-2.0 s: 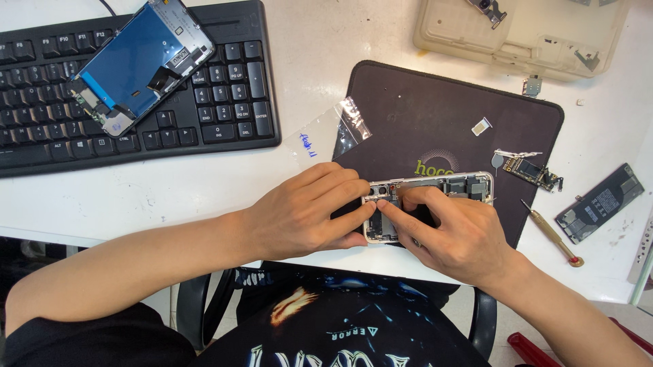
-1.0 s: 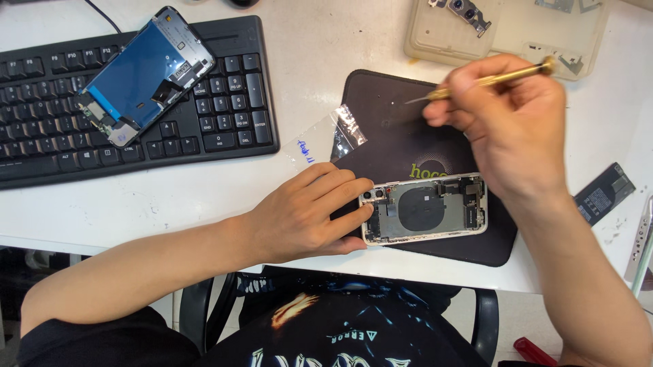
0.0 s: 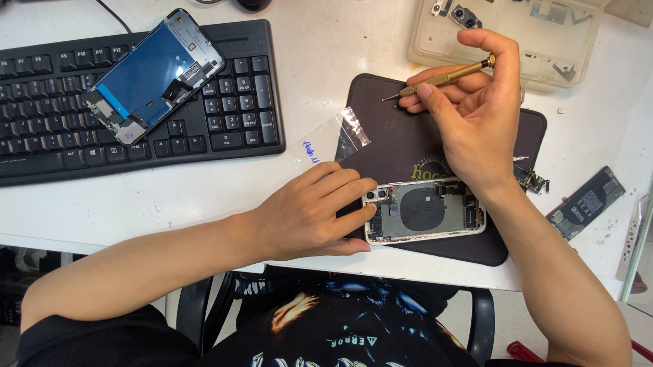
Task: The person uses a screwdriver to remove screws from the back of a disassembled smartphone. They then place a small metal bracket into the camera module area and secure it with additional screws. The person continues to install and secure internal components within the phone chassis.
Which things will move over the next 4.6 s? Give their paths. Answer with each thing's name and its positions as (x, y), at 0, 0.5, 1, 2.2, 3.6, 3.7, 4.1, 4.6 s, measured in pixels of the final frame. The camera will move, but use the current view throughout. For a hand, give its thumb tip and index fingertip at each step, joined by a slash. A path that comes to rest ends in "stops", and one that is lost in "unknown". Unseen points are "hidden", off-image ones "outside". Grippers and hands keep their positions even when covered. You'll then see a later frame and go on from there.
gold screwdriver with black band: (441, 80) (452, 128) (397, 179) (396, 179) (414, 219) (414, 212) (408, 208) (408, 217)
left hand: (364, 254)/(365, 213) (367, 240)/(363, 211) (370, 235)/(362, 211) (372, 239)/(362, 217) (367, 250)/(364, 211) stops
right hand: (426, 81)/(461, 36) (433, 132)/(484, 63) (383, 197)/(404, 125) (382, 194)/(404, 128) (431, 222)/(401, 202) (401, 220)/(392, 199) (392, 214)/(406, 193) (378, 221)/(391, 213)

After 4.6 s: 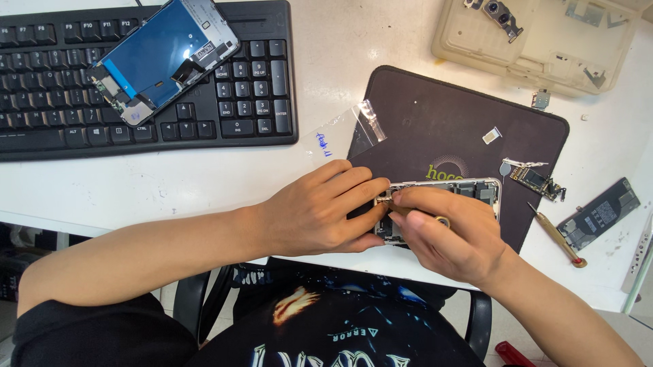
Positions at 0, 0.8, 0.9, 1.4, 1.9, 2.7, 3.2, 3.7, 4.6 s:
gold screwdriver with black band: (424, 215) (415, 211) (417, 210) (423, 206) (410, 223) (417, 211) (549, 217) (411, 248) (413, 246)
left hand: (379, 248)/(373, 207) (381, 234)/(373, 205) (381, 234)/(375, 205) (370, 227)/(384, 207) (391, 240)/(382, 209) (385, 252)/(380, 205) (386, 255)/(393, 198) (386, 250)/(393, 195) (384, 254)/(401, 195)
right hand: (390, 217)/(409, 211) (396, 214)/(389, 207) (397, 213)/(391, 206) (394, 209)/(398, 196) (389, 229)/(386, 220) (404, 208)/(394, 200) (504, 213)/(546, 172) (409, 243)/(404, 215) (405, 237)/(403, 216)

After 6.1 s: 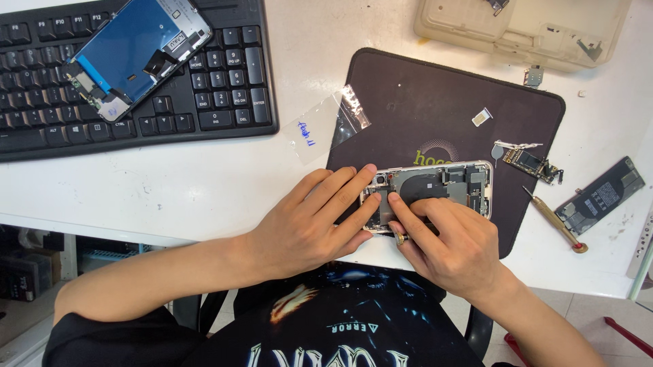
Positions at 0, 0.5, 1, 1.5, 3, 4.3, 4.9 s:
gold screwdriver with black band: (401, 238) (400, 236) (396, 227) (397, 227) (614, 95) stops
gold screwdriver with red band: (555, 221) (555, 221) (555, 221) (555, 221) (555, 221) (490, 79) (514, 108)
left hand: (368, 236)/(371, 196) (372, 238)/(373, 193) (369, 234)/(370, 191) (369, 239)/(369, 191) (378, 232)/(383, 191) (378, 240)/(382, 196) (379, 240)/(385, 197)
right hand: (392, 227)/(390, 199) (389, 224)/(388, 197) (390, 217)/(381, 190) (389, 219)/(381, 191) (605, 202)/(617, 188) (469, 79)/(528, 36) (496, 107)/(568, 61)

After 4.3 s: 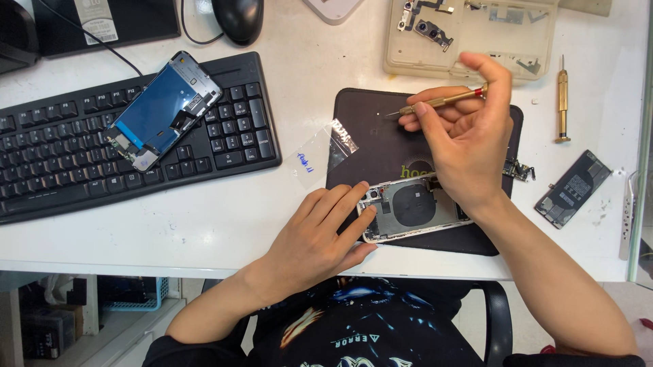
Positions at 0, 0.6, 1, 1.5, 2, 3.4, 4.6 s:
gold screwdriver with red band: (439, 102) (462, 122) (552, 242) (542, 237) (538, 238) (378, 223) (377, 225)
right hand: (423, 104)/(459, 67) (448, 123)/(493, 80) (541, 235)/(608, 220) (528, 232)/(591, 220) (523, 233)/(588, 222) (377, 235)/(388, 239) (377, 230)/(384, 230)

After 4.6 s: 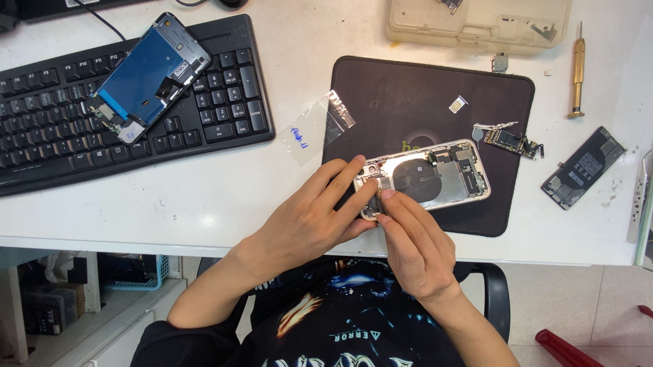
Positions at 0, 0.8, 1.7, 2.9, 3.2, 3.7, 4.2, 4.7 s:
gold screwdriver with red band: (383, 205) (380, 202) (379, 200) (376, 202) (380, 203) (401, 232) (512, 231) (399, 213)
right hand: (382, 210)/(390, 210) (378, 213)/(385, 210) (368, 224)/(377, 206) (375, 226)/(378, 210) (369, 224)/(380, 209) (406, 267)/(405, 260) (535, 228)/(568, 203) (404, 210)/(384, 187)

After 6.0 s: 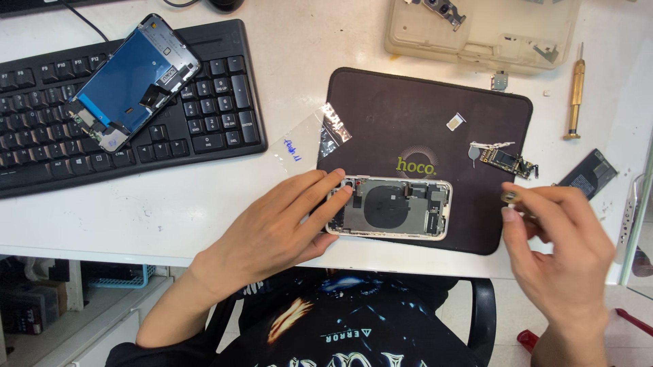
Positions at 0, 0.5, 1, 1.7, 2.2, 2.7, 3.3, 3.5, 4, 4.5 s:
gold screwdriver with red band: (510, 200) (585, 163) (537, 101) (547, 119) stops
phone logic board: (505, 160) (505, 160) (505, 160) (505, 160) (505, 160) (505, 160) (505, 158) (507, 189) (385, 189) (378, 190)
small black flex cable: (531, 169) (531, 169) (531, 169) (533, 157) (517, 195) (535, 138) hidden hidden hidden hidden
left hand: (331, 237)/(345, 189) (346, 239)/(367, 178) (349, 244)/(372, 170) (334, 212)/(349, 158) (357, 230)/(371, 194) (372, 189)/(374, 162) (327, 202)/(341, 176) (323, 198)/(336, 174) (325, 208)/(338, 179) (325, 208)/(336, 180)
right hand: (508, 210)/(511, 189) (573, 173)/(586, 161) (533, 97)/(545, 90) (529, 168)/(538, 162) (506, 215)/(508, 207) (538, 152)/(548, 146) (512, 177)/(524, 159) (519, 202)/(527, 182) (401, 201)/(402, 182) (397, 204)/(399, 185)

